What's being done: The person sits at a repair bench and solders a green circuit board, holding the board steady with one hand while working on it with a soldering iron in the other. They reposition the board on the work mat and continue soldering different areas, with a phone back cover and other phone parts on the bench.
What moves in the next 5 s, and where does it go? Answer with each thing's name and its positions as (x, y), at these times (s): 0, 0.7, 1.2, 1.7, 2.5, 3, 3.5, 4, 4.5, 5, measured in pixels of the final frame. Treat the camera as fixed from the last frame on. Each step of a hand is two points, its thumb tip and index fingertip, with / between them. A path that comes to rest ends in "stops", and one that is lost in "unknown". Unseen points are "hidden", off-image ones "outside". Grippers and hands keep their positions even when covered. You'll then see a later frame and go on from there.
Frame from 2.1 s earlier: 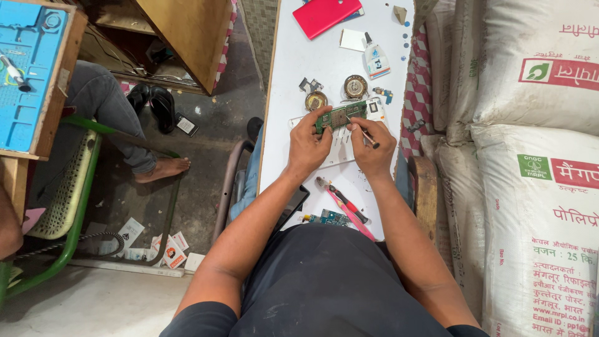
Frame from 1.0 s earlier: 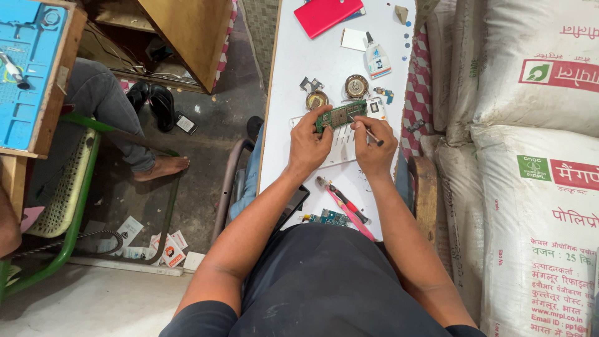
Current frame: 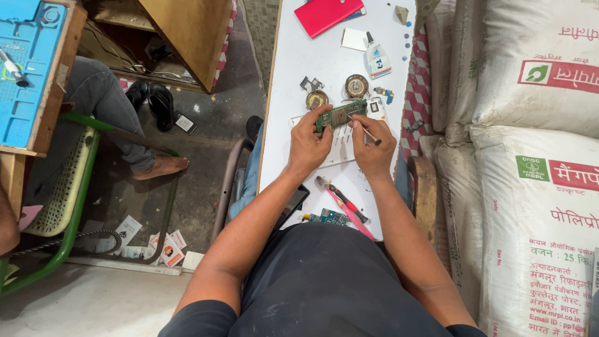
green circuit board: (341, 115) (342, 116) (343, 118) (342, 121) (340, 126) (343, 140) (337, 139) (336, 138) stops
thin pen-like metal tool: (365, 130) (369, 129) (383, 123) (385, 127) (400, 134) (383, 154) (365, 155) (368, 154) (366, 150) (366, 149)
left hand: (329, 126)/(330, 103) (331, 127)/(331, 105) (332, 129)/(332, 107) (330, 131)/(332, 109) (327, 134)/(330, 111) (349, 152)/(346, 129) (346, 147)/(342, 127) stops
right hand: (355, 117)/(353, 110) (361, 114)/(358, 108) (376, 106)/(370, 104) (378, 110)/(371, 107) (397, 111)/(390, 102) (379, 147)/(381, 131) (360, 148)/(360, 140) (361, 148)/(360, 142) (361, 145)/(359, 139) (360, 143)/(358, 138)

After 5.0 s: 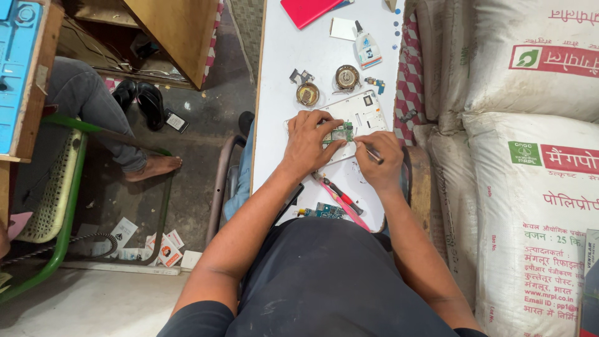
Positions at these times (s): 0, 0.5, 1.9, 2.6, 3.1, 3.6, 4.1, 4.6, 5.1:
green circuit board: (334, 136) (333, 136) (329, 131) (326, 127) (325, 124) stops
thin pen-like metal tool: (368, 150) (365, 148) (357, 143) (349, 142) (345, 138) (348, 136) (356, 103) (350, 104) (349, 116)
right hand: (361, 143)/(359, 138) (360, 141)/(359, 137) (349, 137)/(349, 130) (342, 135)/(343, 126) (338, 131)/(340, 120) (342, 130)/(343, 120) (340, 102)/(344, 101) (334, 102)/(338, 101) (335, 108)/(337, 108)

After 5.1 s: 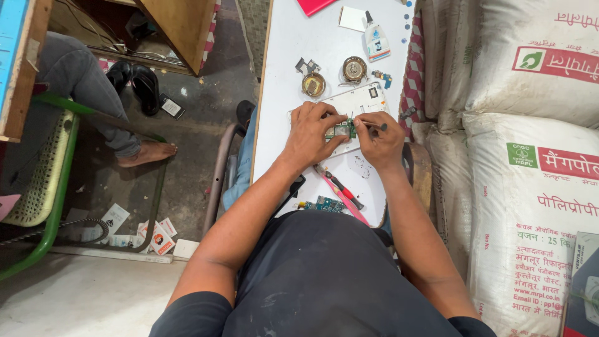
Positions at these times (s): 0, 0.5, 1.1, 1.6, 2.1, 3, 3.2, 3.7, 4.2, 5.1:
thin pen-like metal tool: (371, 125) (372, 126) (374, 125) (377, 125) (380, 126) (382, 133) stops

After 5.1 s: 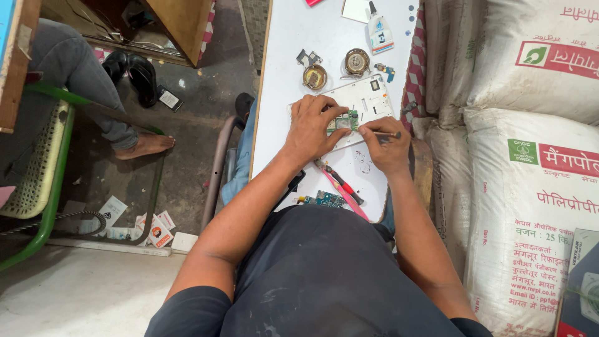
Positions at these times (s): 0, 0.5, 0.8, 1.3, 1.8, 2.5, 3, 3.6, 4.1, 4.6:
green circuit board: (339, 123) (339, 122) (340, 120) (340, 120) (339, 119) (339, 118) (341, 118) (342, 119) (343, 115) (344, 112)
thin pen-like metal tool: (380, 133) (379, 131) (379, 135) (379, 127) (376, 125) (371, 124) (373, 124) (365, 133) stops
right hand: (361, 123)/(363, 122) (361, 123)/(363, 121) (360, 124)/(364, 124) (359, 121)/(363, 116) (360, 120)/(364, 113) (363, 116)/(361, 110) (365, 117)/(364, 110) (357, 125)/(356, 118) (354, 126)/(353, 113) (356, 124)/(355, 110)

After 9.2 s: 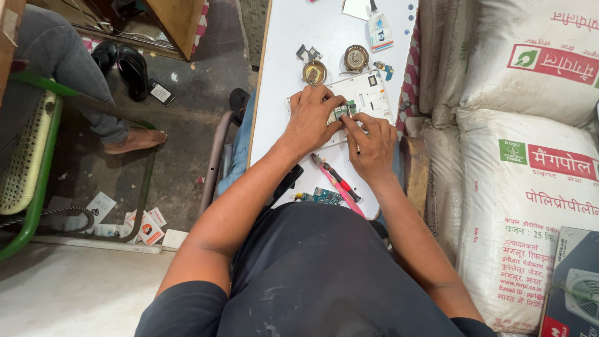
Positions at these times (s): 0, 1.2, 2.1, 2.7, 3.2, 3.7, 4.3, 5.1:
green circuit board: (339, 112) (336, 112) (336, 110) (335, 105) (354, 110) (389, 97) (404, 113) (347, 139)
thin pen-like metal tool: (356, 137) (356, 134) (357, 131) (357, 127) (381, 141) (420, 125) (431, 139) (381, 162)
left hand: (341, 123)/(343, 100) (343, 124)/(343, 100) (343, 121)/(343, 98) (343, 114)/(344, 91) (360, 121)/(361, 95) (393, 112)/(394, 84) (410, 124)/(411, 98) (357, 149)/(356, 123)
right hand: (346, 129)/(343, 114) (344, 125)/(341, 111) (346, 122)/(344, 108) (341, 115)/(337, 100) (368, 130)/(364, 109) (408, 115)/(412, 93) (424, 130)/(425, 113) (372, 147)/(375, 139)

